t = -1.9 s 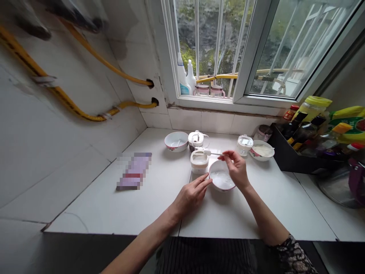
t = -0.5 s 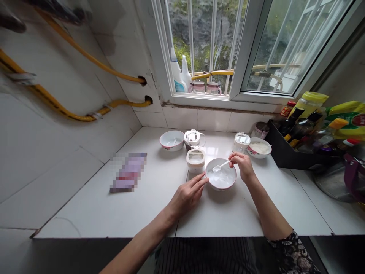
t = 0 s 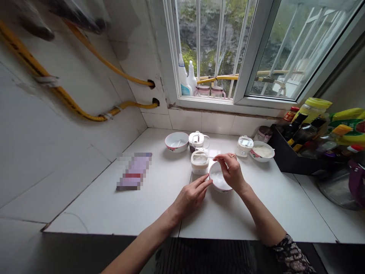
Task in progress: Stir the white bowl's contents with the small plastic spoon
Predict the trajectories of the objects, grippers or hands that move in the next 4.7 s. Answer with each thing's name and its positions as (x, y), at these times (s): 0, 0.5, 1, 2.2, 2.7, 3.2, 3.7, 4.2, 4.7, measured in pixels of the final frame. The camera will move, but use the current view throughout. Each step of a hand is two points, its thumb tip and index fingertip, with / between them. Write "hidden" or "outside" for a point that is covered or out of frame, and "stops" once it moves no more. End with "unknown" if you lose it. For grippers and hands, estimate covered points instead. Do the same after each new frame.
small white plastic spoon: (209, 158) (230, 169) (229, 170) (215, 156) (222, 172) (226, 168) (213, 155) (229, 169) (228, 171)
right hand: (219, 159)/(215, 160) (236, 164)/(234, 167) (235, 165)/(232, 167) (226, 158)/(222, 157) (229, 168)/(226, 171) (234, 163)/(231, 164) (222, 157)/(220, 156) (237, 163)/(233, 166) (234, 165)/(231, 168)

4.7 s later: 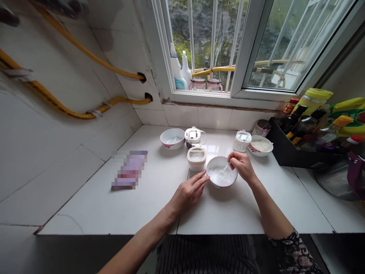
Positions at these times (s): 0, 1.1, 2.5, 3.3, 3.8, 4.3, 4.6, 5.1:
small white plastic spoon: (225, 167) (205, 155) (221, 168) (222, 163) (213, 151) (221, 156) (226, 163) (224, 166)
right hand: (231, 161)/(229, 164) (215, 157)/(211, 159) (227, 163)/(224, 164) (231, 159)/(228, 159) (221, 150)/(219, 150) (229, 154)/(226, 155) (234, 157)/(231, 160) (229, 161)/(227, 166)

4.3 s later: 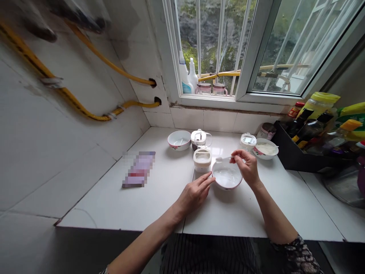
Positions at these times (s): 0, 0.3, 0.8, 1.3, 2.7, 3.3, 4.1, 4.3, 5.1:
small white plastic spoon: (226, 158) (231, 165) (229, 168) (228, 167) (225, 170) (228, 166) (227, 159) (228, 166) (227, 164)
right hand: (234, 156)/(231, 157) (239, 159)/(236, 162) (234, 163)/(232, 168) (235, 163)/(232, 164) (231, 166)/(228, 169) (235, 161)/(232, 163) (234, 156)/(229, 159) (235, 162)/(231, 166) (235, 159)/(233, 161)

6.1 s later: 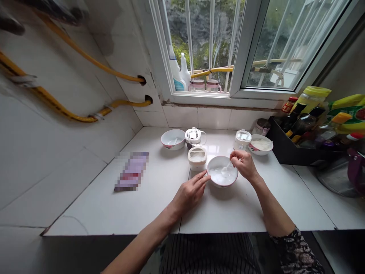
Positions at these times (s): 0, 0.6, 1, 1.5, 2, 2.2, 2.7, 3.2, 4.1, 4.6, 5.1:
small white plastic spoon: (228, 165) (225, 166) (226, 165) (220, 157) (217, 152) (226, 162) (224, 165) (221, 156) (224, 167) stops
right hand: (234, 159)/(232, 164) (231, 160)/(229, 163) (233, 159)/(230, 161) (227, 151)/(225, 152) (226, 152)/(222, 152) (233, 158)/(229, 161) (231, 160)/(228, 162) (229, 153)/(227, 154) (230, 162)/(226, 166) (228, 163)/(224, 166) (230, 159)/(227, 161)

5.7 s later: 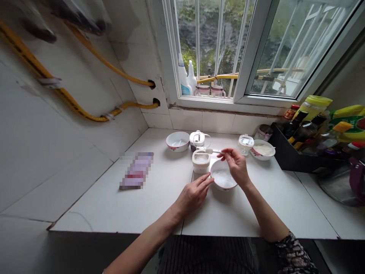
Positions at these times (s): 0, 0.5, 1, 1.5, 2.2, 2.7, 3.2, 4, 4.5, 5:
small white plastic spoon: (216, 151) (226, 163) (224, 168) (227, 164) (209, 158) (225, 170) (224, 170) (211, 155) (224, 167) (223, 169)
right hand: (224, 153)/(221, 153) (233, 159)/(229, 162) (230, 164)/(226, 166) (235, 161)/(232, 161) (217, 158)/(211, 160) (231, 165)/(229, 170) (231, 165)/(227, 167) (219, 157)/(215, 157) (231, 164)/(228, 167) (229, 165)/(226, 166)

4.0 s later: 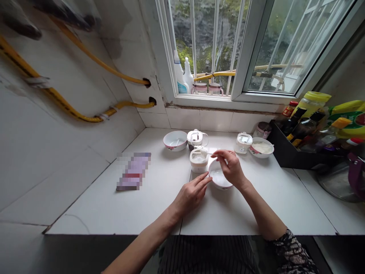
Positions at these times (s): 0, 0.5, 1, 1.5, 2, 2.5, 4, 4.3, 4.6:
small white plastic spoon: (209, 154) (223, 166) (221, 168) (224, 159) (208, 156) (227, 168) stops
right hand: (217, 155)/(213, 156) (230, 162)/(226, 166) (228, 163)/(224, 165) (232, 156)/(229, 157) (217, 156)/(212, 158) (231, 164)/(228, 167) (233, 161)/(230, 163) stops

